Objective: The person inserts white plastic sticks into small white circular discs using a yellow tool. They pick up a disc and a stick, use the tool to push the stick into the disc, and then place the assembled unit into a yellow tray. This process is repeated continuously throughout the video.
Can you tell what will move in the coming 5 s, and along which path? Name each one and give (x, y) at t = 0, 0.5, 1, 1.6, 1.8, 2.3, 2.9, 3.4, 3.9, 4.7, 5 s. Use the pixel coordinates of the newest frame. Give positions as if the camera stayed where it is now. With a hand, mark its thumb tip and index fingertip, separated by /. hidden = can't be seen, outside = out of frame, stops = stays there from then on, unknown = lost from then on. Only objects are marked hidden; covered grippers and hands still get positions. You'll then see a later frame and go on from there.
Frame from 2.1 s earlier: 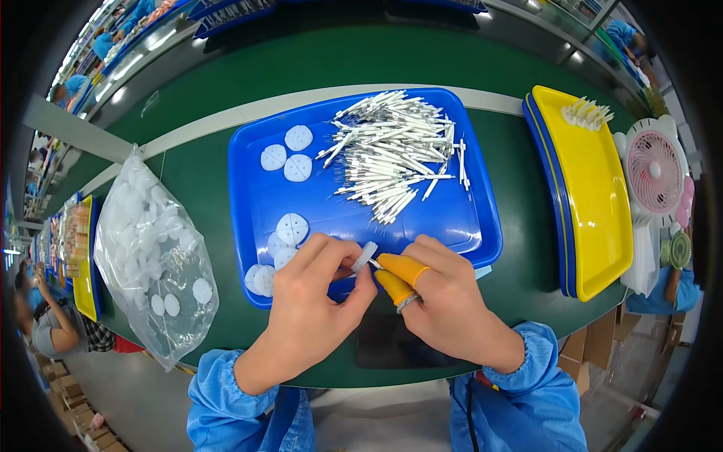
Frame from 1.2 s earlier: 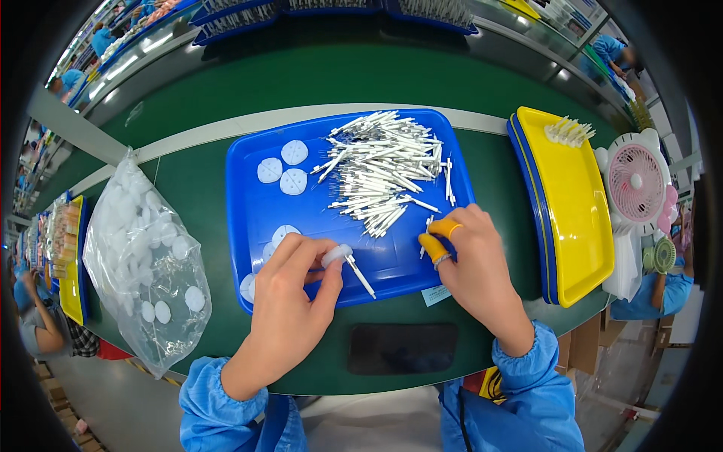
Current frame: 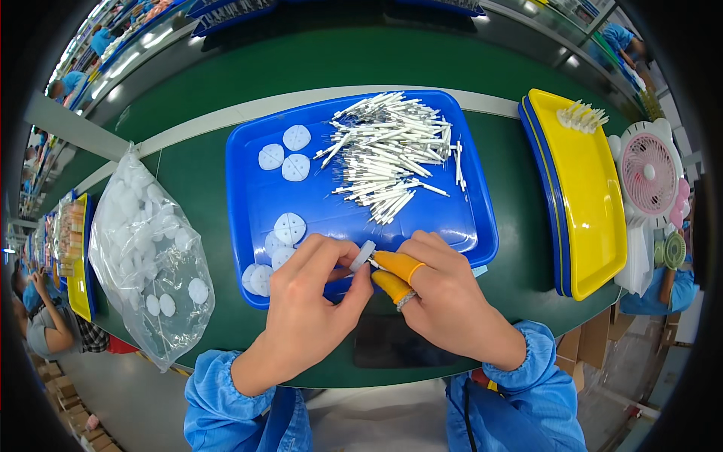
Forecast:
white perforated plastic disc: (363, 255) (354, 251) (352, 252) (350, 247) (354, 253) (358, 257) (350, 249) (357, 254) stops
white plastic stick: (380, 281) (375, 278) (380, 280) (371, 281) (380, 282) (375, 282) (369, 282) (369, 295) hidden hidden hidden
white plastic stick: (375, 264) (378, 275) (383, 275) (379, 278) (386, 279) (382, 275) (377, 271) (381, 289) hidden hidden hidden
white plastic stick: hidden hidden (391, 244) (380, 263) (380, 259) (371, 264) (380, 269) (389, 288) hidden hidden hidden
white plastic stick: (433, 189) (433, 189) (433, 189) (433, 189) (433, 189) (433, 189) (428, 193) (373, 270) (372, 261) hidden hidden
left hand: (363, 268)/(357, 257) (351, 265)/(347, 248) (354, 261)/(349, 248) (348, 256)/(347, 246) (354, 265)/(354, 251) (357, 272)/(353, 256) (347, 255)/(349, 242) (353, 265)/(352, 254) (358, 266)/(352, 255) (368, 276)/(352, 229) (364, 281)/(356, 230)
right hand: (403, 299)/(386, 271) (402, 270)/(388, 256) (418, 275)/(405, 252) (416, 299)/(396, 264) (414, 289)/(392, 258) (399, 297)/(386, 275) (445, 208)/(444, 192) (421, 298)/(388, 265) (404, 296)/(387, 268) (418, 289)/(389, 253) (418, 303)/(386, 263)

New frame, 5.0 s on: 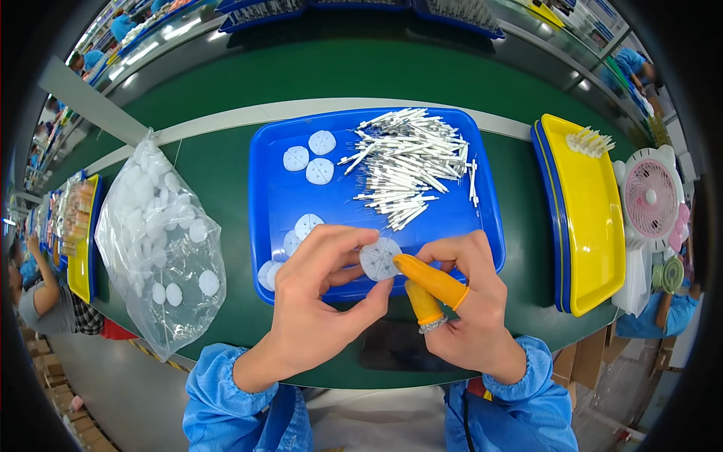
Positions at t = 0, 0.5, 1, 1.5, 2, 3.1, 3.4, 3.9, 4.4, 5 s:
white perforated plastic disc: (381, 259) (381, 259) (389, 267) (396, 274) (393, 274) (407, 284) (456, 231) (566, 145) (563, 139) (563, 139)
white perforated plastic disc: (308, 226) (308, 226) (308, 226) (308, 226) (308, 226) (308, 226) (308, 226) (307, 229) (313, 228) (355, 248)
left hand: (379, 284)/(377, 233) (375, 285)/(374, 235) (382, 291)/(382, 241) (388, 298)/(392, 245) (389, 299)/(392, 244) (397, 316)/(393, 241) (308, 230)/(298, 199) (310, 232)/(298, 230) (314, 226)/(305, 222) (357, 253)/(354, 238)
right hand: (428, 308)/(403, 267) (429, 295)/(402, 270) (433, 304)/(412, 271) (429, 305)/(404, 273) (436, 302)/(414, 269) (416, 302)/(415, 270) (456, 239)/(461, 226) (577, 144)/(577, 135) (503, 192)/(502, 174) (428, 277)/(415, 250)

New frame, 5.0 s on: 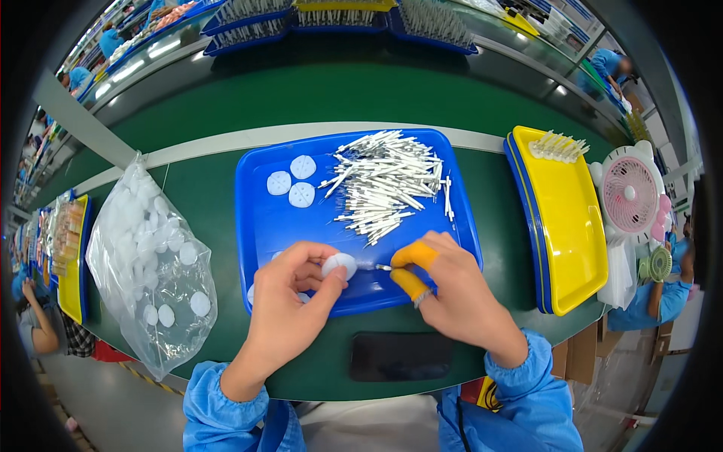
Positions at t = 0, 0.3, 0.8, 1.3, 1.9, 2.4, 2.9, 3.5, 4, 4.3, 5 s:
white perforated plastic disc: (339, 267) (352, 278) (349, 270) (354, 272) (349, 270) (336, 262) (349, 271) (352, 275) (337, 263) (335, 261) (347, 272)
white plastic stick: (386, 268) (369, 279) (372, 279) (366, 278) (370, 292) (363, 281) (372, 299) (365, 290) (359, 282) (353, 289) (373, 294)
white plastic stick: hidden hidden hidden hidden hidden (384, 238) (365, 281) (364, 281) (362, 283) (359, 284) (370, 280)
white plastic stick: hidden hidden hidden hidden hidden hidden hidden hidden hidden (381, 251) (370, 274)
left hand: (341, 271)/(337, 257) (354, 277)/(355, 268) (345, 278)/(343, 262) (349, 285)/(347, 274) (346, 284)/(346, 267) (335, 268)/(332, 255) (345, 279)/(346, 265) (353, 286)/(348, 273) (336, 275)/(335, 261) (334, 272)/(335, 259) (349, 283)/(339, 272)
right hand: (410, 290)/(396, 266) (396, 317)/(388, 290) (399, 314)/(383, 279) (393, 312)/(375, 280) (388, 298)/(378, 281) (411, 254)/(398, 240) (398, 308)/(375, 281) (391, 312)/(370, 283) (396, 270)/(390, 258) (409, 263)/(398, 246) (400, 294)/(379, 271)

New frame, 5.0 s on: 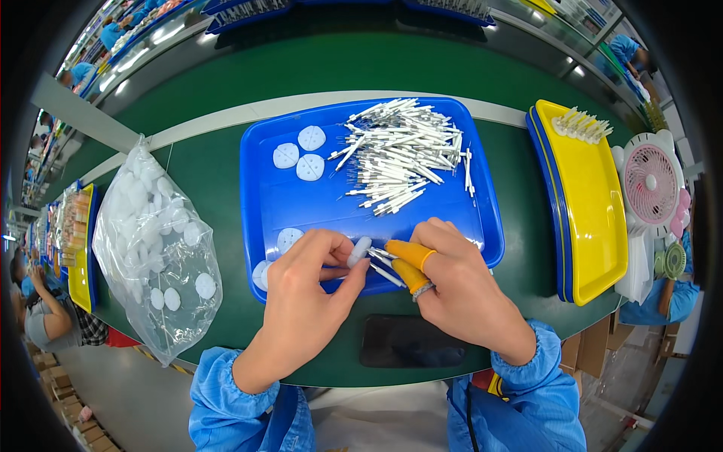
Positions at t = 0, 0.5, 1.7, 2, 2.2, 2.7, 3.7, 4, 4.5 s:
white perforated plastic disc: (358, 251) (355, 246) (346, 241) (342, 239) (342, 240) (359, 252) (363, 255) (370, 246) (371, 249)
white plastic stick: (386, 275) (380, 279) (367, 270) (359, 275) (364, 273) (367, 293) hidden hidden hidden
white plastic stick: (383, 260) (381, 264) (373, 262) (368, 265) (372, 265) (376, 289) hidden hidden hidden
white plastic stick: (383, 253) (378, 259) (377, 262) (373, 259) (377, 257) (386, 286) hidden hidden hidden
white plastic stick: hidden hidden hidden hidden (400, 216) (379, 267) (372, 260) hidden hidden
left hand: (360, 263)/(350, 251) (352, 257)/(345, 247) (348, 253)/(346, 237) (343, 246)/(339, 237) (344, 246)/(336, 242) (352, 261)/(355, 251) (364, 271)/(356, 252) (366, 274)/(356, 227) (371, 277)/(363, 226)
right hand: (415, 275)/(393, 250) (416, 300)/(400, 269) (419, 236)/(409, 222) (425, 219)/(421, 213) (425, 224)/(417, 213) (418, 294)/(391, 264) (399, 293)/(387, 273) (419, 282)/(397, 248) (415, 289)/(386, 257)

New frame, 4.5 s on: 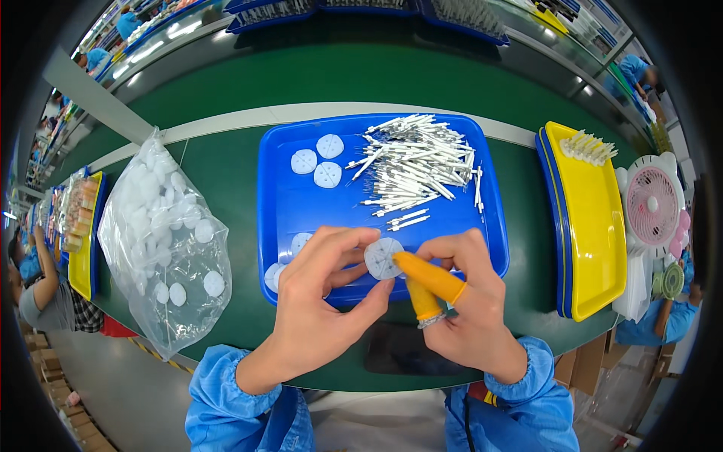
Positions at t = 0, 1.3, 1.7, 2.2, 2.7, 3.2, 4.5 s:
white perforated plastic disc: (384, 258) (391, 269) (399, 276) (396, 275) (396, 274) (396, 274) (408, 293)
left hand: (382, 284)/(379, 236) (383, 296)/(383, 243) (391, 304)/(395, 249) (390, 302)/(391, 246) (390, 302)/(390, 244) (391, 302)/(392, 245) (399, 324)/(397, 255)
right hand: (424, 298)/(399, 266) (436, 304)/(413, 266) (435, 308)/(408, 275) (438, 311)/(410, 277) (436, 320)/(410, 281) (436, 316)/(412, 274) (415, 318)/(414, 283)

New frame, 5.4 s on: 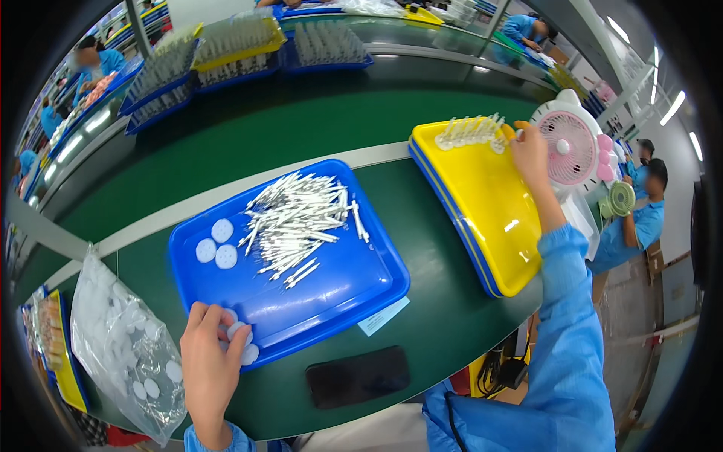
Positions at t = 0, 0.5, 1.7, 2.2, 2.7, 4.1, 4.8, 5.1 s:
white perforated plastic disc: (238, 332) (257, 313) (287, 318) (277, 312) (283, 318) (275, 314) (284, 319) (281, 315)
white plastic stick: (303, 275) (299, 278) (295, 322) (295, 329) (307, 340) (294, 330) (298, 347) (302, 329)
white plastic stick: (300, 269) (296, 274) (322, 294) (309, 300) (300, 325) (305, 325) (313, 340) (305, 316)
white plastic stick: hidden hidden hidden hidden hidden (311, 252) (304, 327) (305, 311)
left hand: (244, 332)/(228, 326) (259, 314)/(255, 299) (292, 328)/(283, 319) (280, 324)/(274, 313) (285, 327)/(283, 315) (276, 321)/(272, 309) (287, 326)/(284, 317) (288, 325)/(279, 315)
right hand: (515, 141)/(513, 129) (329, 288)/(314, 277) (336, 344)/(311, 322) (336, 315)/(315, 301) (344, 342)/(312, 325) (340, 267)/(330, 258) (346, 339)/(307, 320) (349, 333)/(317, 311)

